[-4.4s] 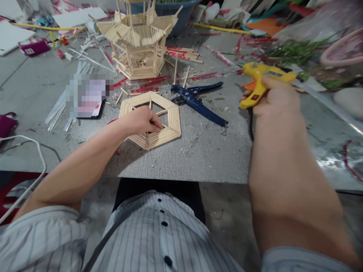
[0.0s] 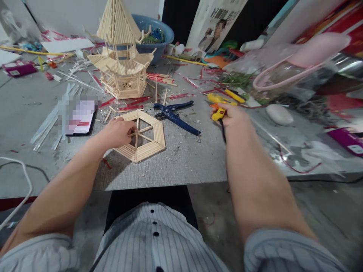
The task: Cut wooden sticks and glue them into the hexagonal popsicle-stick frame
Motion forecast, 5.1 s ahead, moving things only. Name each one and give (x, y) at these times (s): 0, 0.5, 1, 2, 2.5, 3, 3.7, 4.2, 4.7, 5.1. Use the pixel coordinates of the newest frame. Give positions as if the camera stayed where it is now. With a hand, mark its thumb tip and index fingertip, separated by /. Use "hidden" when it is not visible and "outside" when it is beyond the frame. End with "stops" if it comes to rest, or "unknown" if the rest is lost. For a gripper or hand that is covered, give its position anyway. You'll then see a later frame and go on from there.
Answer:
thin wooden stick: hidden hidden hidden hidden hidden hidden (161, 122) (162, 123) (165, 116) (168, 118)
short wooden stick: hidden hidden hidden hidden hidden hidden (148, 126) (112, 103) (126, 117) (138, 128)
left hand: (127, 137)/(135, 133) (126, 136)/(134, 133) (127, 138)/(138, 130) (133, 141)/(138, 139) (135, 142)/(141, 139) (136, 142)/(143, 141) (141, 133)/(143, 132) (116, 114)/(116, 117) (108, 119)/(106, 120) (130, 126)/(134, 121)
right hand: (220, 101)/(215, 102) (223, 94)/(220, 96) (189, 96)/(193, 99) (151, 90)/(152, 87) (153, 89)/(154, 87) (158, 84)/(162, 82) (166, 123)/(165, 123) (169, 126)/(168, 125) (173, 119)/(173, 119) (175, 121)/(175, 120)

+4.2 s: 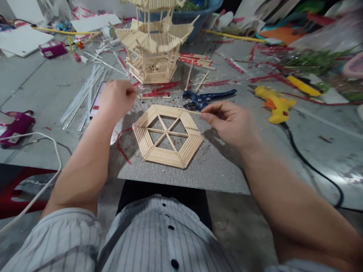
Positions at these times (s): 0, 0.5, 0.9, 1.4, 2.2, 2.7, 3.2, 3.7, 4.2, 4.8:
hexagonal wooden stick frame: (167, 134) (167, 134) (167, 134) (167, 134) (169, 135) (166, 133) (157, 133) stops
thin wooden stick: (193, 112) (197, 104) (199, 106) (197, 113) stops
short wooden stick: (136, 85) (150, 101) (162, 116) (178, 135) (176, 125) (166, 109) (173, 133) (172, 136) stops
left hand: (138, 98)/(137, 102) (128, 103)/(127, 104) (153, 113)/(158, 108) (168, 136)/(171, 139) (171, 130)/(171, 132) (164, 117)/(163, 120) (169, 136)/(169, 138) (168, 140)/(169, 140) (167, 141)/(168, 143) (167, 142)/(166, 144)
right hand: (201, 116)/(198, 116) (207, 109)/(207, 109) (208, 111)/(209, 110) (198, 116)/(197, 119) (191, 134)/(189, 129) (190, 149)/(187, 134) (179, 153)/(178, 135) (182, 150)/(179, 132) (182, 149)/(179, 132) (183, 150)/(178, 135)

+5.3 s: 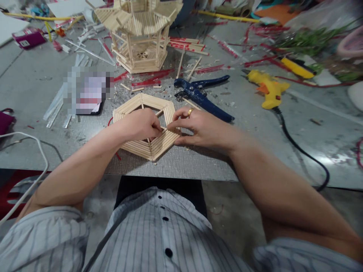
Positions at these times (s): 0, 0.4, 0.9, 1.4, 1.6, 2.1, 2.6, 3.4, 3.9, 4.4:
short wooden stick: (163, 128) (162, 129) (161, 105) (174, 113) (174, 115) (165, 128) (163, 130) (161, 131) (161, 130) (162, 128)
left hand: (157, 133)/(156, 139) (159, 134)/(157, 138) (163, 111)/(161, 113) (167, 114)/(167, 116) (169, 117)/(169, 120) (162, 132)/(161, 134) (160, 133)/(160, 136) (158, 133)/(158, 137) (156, 131)/(158, 134) (156, 126)/(157, 132)
right hand: (174, 142)/(167, 132) (174, 141)/(166, 132) (172, 132)/(170, 123) (180, 114)/(179, 118) (179, 116)/(177, 120) (176, 121)/(174, 122) (176, 122)/(174, 124) (174, 125)/(173, 127) (174, 127)/(172, 129) (199, 104)/(198, 102)

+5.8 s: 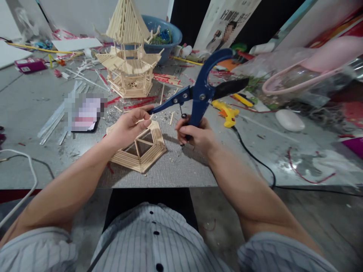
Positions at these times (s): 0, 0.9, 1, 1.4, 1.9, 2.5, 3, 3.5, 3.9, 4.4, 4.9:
blue cutting pliers: (200, 92) (172, 115) (168, 117) (164, 120) (164, 120) (163, 121) (162, 122) (168, 117) (162, 120) stops
left hand: (152, 122)/(147, 125) (147, 117)/(145, 120) (148, 118)/(147, 121) (148, 120)/(144, 126) (150, 121)/(143, 128) (149, 121)/(143, 129) (148, 124)/(145, 132) (146, 120)/(146, 123) (145, 122)/(139, 127) stops
right hand: (177, 130)/(177, 131) (178, 130)/(173, 112) (177, 132)/(170, 113) (175, 134)/(167, 116) (175, 135)/(168, 120) (175, 135)/(169, 121) (173, 135)/(171, 126) (175, 130)/(171, 118) (173, 133)/(169, 118) (173, 134)/(169, 121) (172, 135)/(169, 121)

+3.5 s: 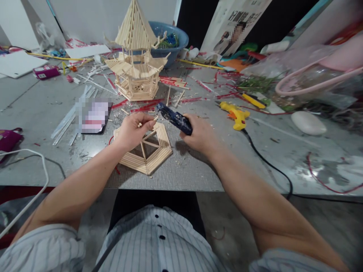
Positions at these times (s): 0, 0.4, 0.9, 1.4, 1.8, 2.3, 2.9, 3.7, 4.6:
blue cutting pliers: (174, 119) (168, 122) (168, 123) (168, 123) (167, 123) (172, 120) (183, 114) (183, 120) (183, 120)
short wooden stick: (156, 118) hidden hidden hidden hidden (160, 123) (158, 143) (156, 149) (156, 148)
left hand: (153, 122)/(153, 126) (151, 124)/(145, 129) (152, 125)/(145, 129) (153, 125)/(145, 129) (153, 125)/(146, 129) (155, 126)/(154, 129) (157, 146)/(154, 148) (156, 152)/(152, 156) (155, 152)/(152, 155)
right hand: (182, 132)/(178, 120) (179, 136)/(176, 121) (180, 136)/(176, 123) (179, 137)/(175, 124) (179, 137)/(177, 125) (181, 133)/(180, 127) (181, 126)/(192, 117) (181, 129)/(194, 121) (180, 129)/(193, 120)

